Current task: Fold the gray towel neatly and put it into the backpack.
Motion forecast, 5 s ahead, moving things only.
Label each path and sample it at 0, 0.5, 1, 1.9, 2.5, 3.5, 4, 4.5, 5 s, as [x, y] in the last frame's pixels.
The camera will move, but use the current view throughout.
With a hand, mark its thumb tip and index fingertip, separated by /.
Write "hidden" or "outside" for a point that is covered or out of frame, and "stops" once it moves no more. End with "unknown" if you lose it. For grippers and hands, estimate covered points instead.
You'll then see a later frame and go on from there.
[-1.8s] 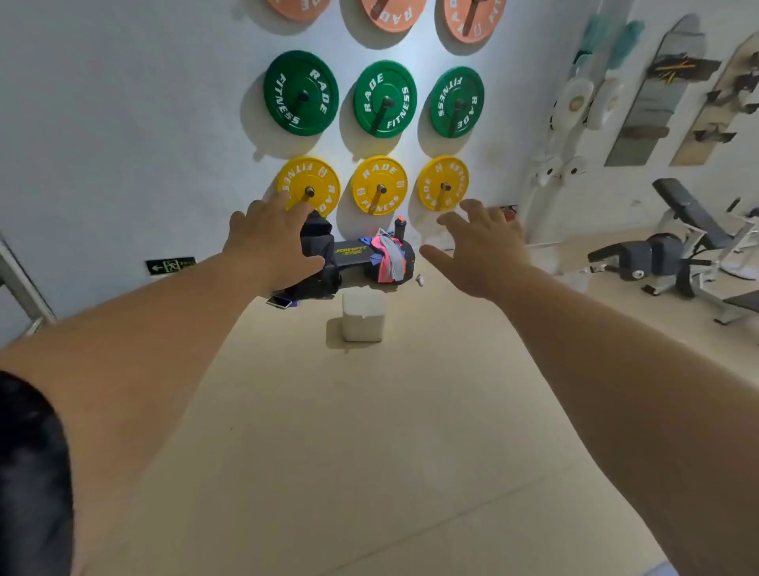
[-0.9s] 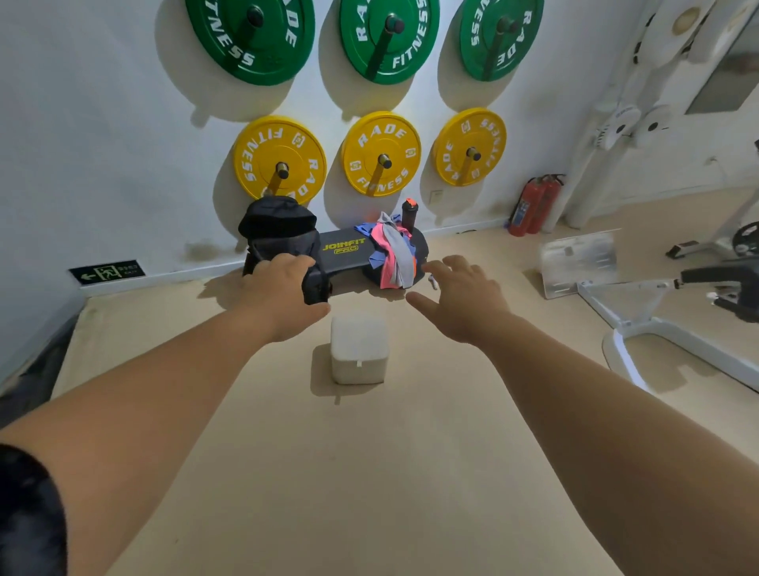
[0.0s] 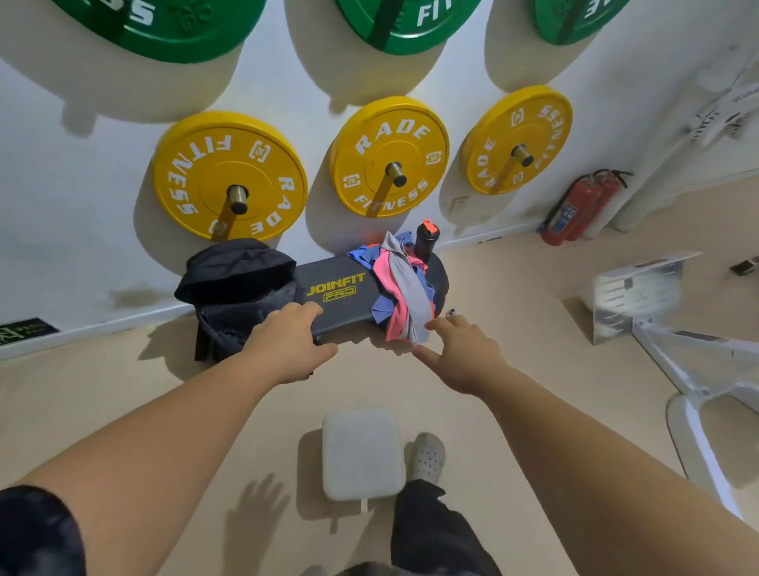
gray towel: [406, 286] [406, 286] [406, 286] [407, 291] [392, 282] [363, 305] [378, 306] [376, 301] [380, 292]
left hand: [337, 344]/[321, 309] [376, 250]/[363, 243] [386, 245]/[381, 236] [403, 255]/[404, 254] [379, 248]/[379, 252] [321, 285]/[322, 290] [379, 282]/[373, 287] [364, 276]/[359, 282] [367, 255]/[364, 259]
right hand: [414, 344]/[428, 327] [416, 247]/[424, 247] [395, 252]/[404, 252] [410, 261]/[410, 265] [398, 270]/[400, 272] [384, 288]/[386, 288] [385, 284]/[388, 284] [411, 280]/[411, 283] [409, 244]/[409, 249]

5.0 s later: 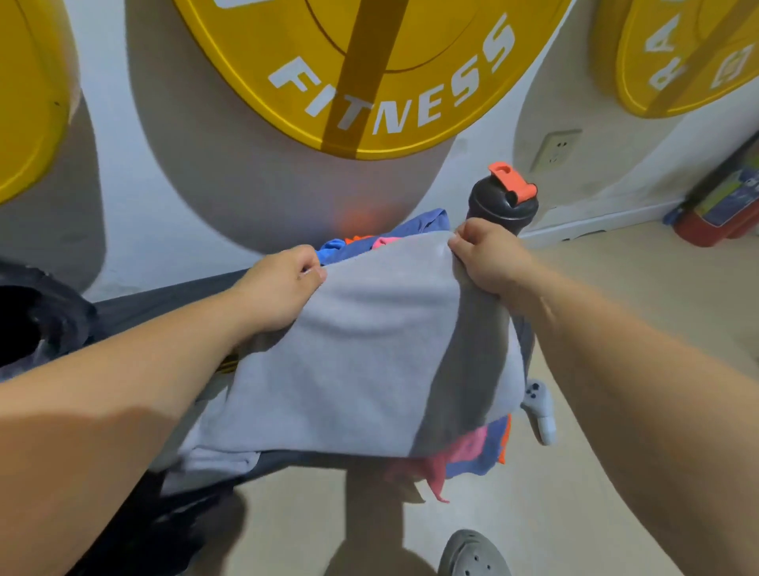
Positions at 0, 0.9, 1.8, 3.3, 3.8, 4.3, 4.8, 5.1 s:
gray towel: [368, 362] [353, 342] [347, 337] [354, 335] [342, 338] [346, 374] [348, 368] [303, 370]
left hand: [322, 268]/[312, 281] [324, 321]/[318, 305] [409, 366]/[405, 321] [225, 415]/[201, 383] [209, 361]/[217, 359] [269, 355]/[263, 352] [214, 408]/[207, 421] [140, 395]/[123, 418]
right hand: [452, 236]/[454, 251] [365, 308]/[381, 276] [475, 331]/[473, 332] [323, 388]/[320, 342] [291, 380]/[292, 349] [292, 343]/[265, 342] [296, 300]/[286, 300] [237, 278]/[232, 287]

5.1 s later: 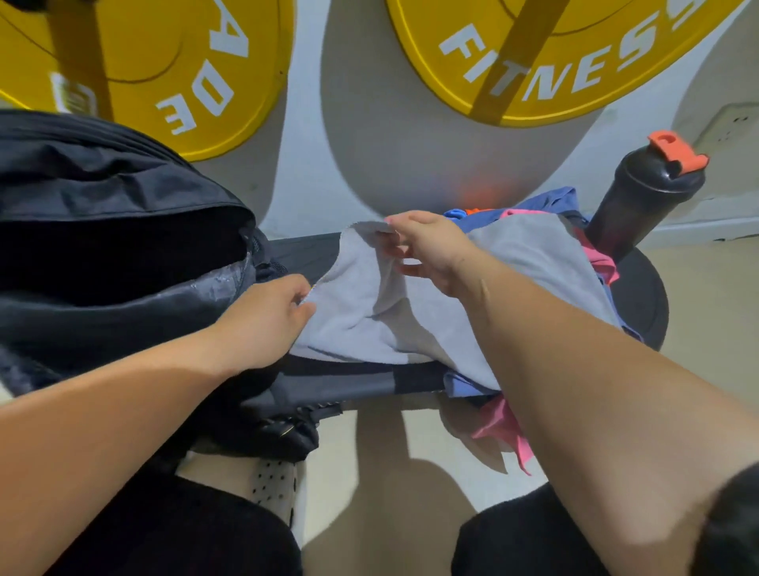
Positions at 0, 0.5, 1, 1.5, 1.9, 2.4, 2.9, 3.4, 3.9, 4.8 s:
gray towel: [439, 303] [418, 308] [455, 312] [434, 308] [448, 309] [481, 309] [480, 297] [484, 296] [486, 314] [481, 310]
left hand: [312, 301]/[302, 314] [298, 309]/[284, 325] [327, 369]/[320, 372] [249, 378]/[249, 362] [367, 370]/[363, 369] [463, 381]/[459, 376] [485, 364]/[479, 359] [534, 368]/[520, 361] [392, 264]/[388, 252] [380, 268]/[369, 263]
right hand: [388, 222]/[382, 229] [355, 221]/[354, 232] [423, 257]/[423, 243] [298, 246]/[290, 225] [396, 232]/[387, 225] [449, 276]/[444, 274] [449, 254]/[444, 251] [478, 247]/[473, 248] [458, 290]/[460, 263] [439, 278]/[453, 241]

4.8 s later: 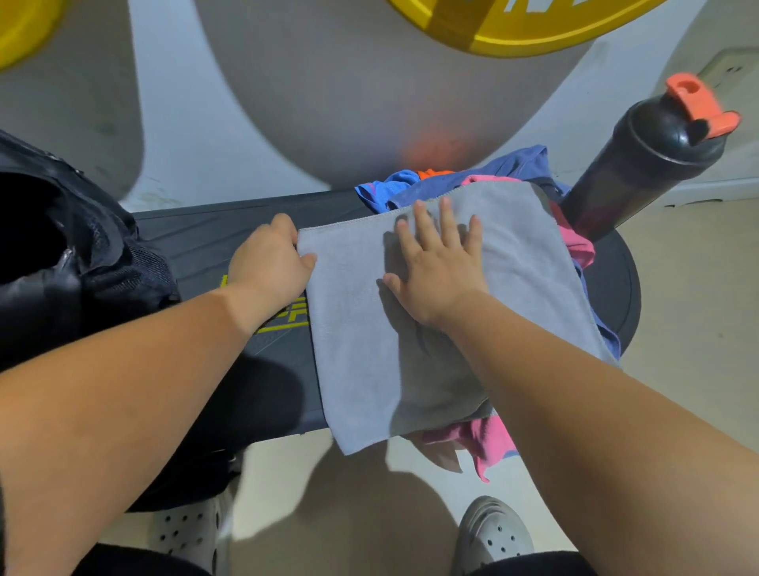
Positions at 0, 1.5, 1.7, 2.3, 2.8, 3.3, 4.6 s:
gray towel: [439, 309] [356, 307] [347, 310] [352, 308] [347, 313] [385, 304] [393, 321]
left hand: [309, 254]/[292, 247] [272, 382]/[256, 384] [360, 397]/[338, 390] [380, 395]/[373, 400] [389, 393]/[388, 392] [488, 377]/[483, 385] [330, 253]/[316, 225]
right hand: [386, 269]/[405, 217] [255, 293]/[263, 252] [351, 286]/[356, 252] [355, 296]/[361, 270] [346, 251]/[357, 254] [463, 252]/[453, 236] [447, 209]/[451, 188]

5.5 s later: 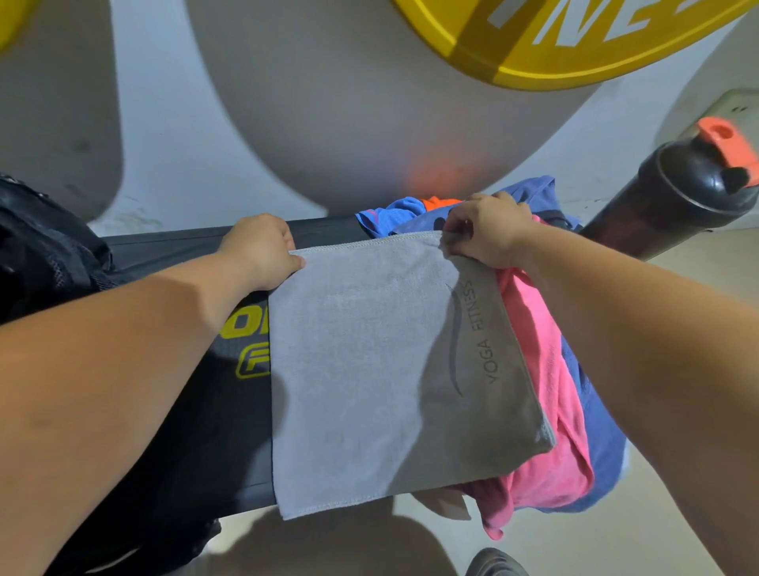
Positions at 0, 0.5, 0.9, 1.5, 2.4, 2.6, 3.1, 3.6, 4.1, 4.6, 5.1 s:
gray towel: [397, 371] [389, 335] [391, 375] [393, 404] [394, 390] [393, 391] [380, 393] [392, 389] [312, 388] [379, 388] [400, 392]
left hand: [301, 259]/[289, 255] [281, 220]/[281, 220] [253, 311]/[263, 313] [262, 446]/[267, 452] [349, 409]/[324, 342] [348, 409]/[324, 343] [318, 392]/[294, 333] [298, 391]/[282, 318] [225, 377]/[199, 299] [410, 378]/[398, 303] [403, 377]/[386, 320]
right hand: [445, 242]/[445, 235] [471, 202]/[470, 196] [514, 301]/[503, 294] [552, 427]/[521, 419] [428, 394]/[454, 326] [424, 394]/[451, 325] [361, 399]/[390, 328] [355, 400]/[385, 329] [280, 396]/[308, 324] [451, 402]/[450, 352] [436, 407]/[435, 357]

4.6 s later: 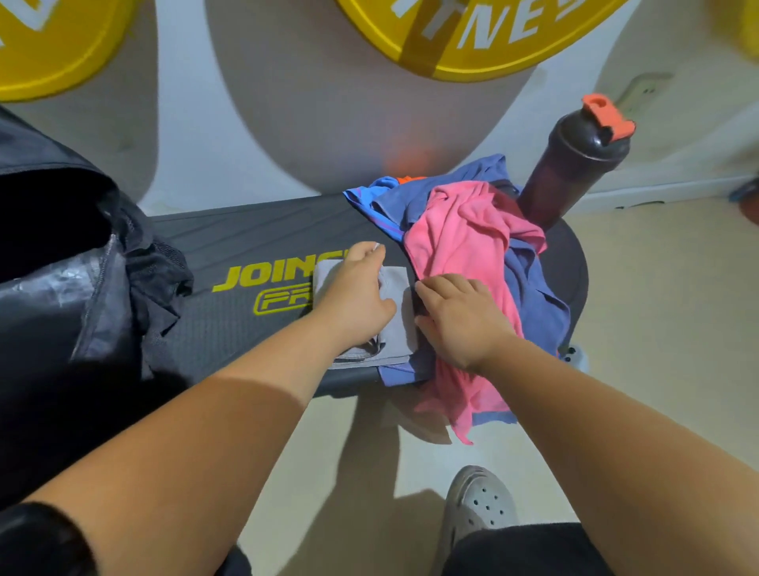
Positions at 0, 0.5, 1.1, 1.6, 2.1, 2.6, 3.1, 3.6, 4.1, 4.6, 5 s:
gray towel: [365, 312] [382, 314] [352, 315] [365, 319] [336, 345] [341, 351] [341, 309] [345, 331] [343, 328] [340, 335] [333, 312]
left hand: [387, 300]/[377, 247] [383, 302]/[369, 262] [354, 331]/[338, 275] [351, 332]/[309, 341] [314, 290]/[301, 284] [328, 347]/[302, 317] [333, 295]/[309, 280] [346, 330]/[334, 290] [337, 324]/[321, 285] [342, 336]/[339, 288] [324, 319]/[343, 266]
right hand: [420, 317]/[420, 287] [407, 318]/[408, 289] [362, 310]/[367, 269] [363, 302]/[354, 269] [362, 346]/[383, 345] [356, 345]/[352, 294] [358, 303]/[364, 278] [360, 316]/[364, 297] [352, 307]/[354, 270] [354, 331]/[344, 281] [364, 284]/[343, 225]

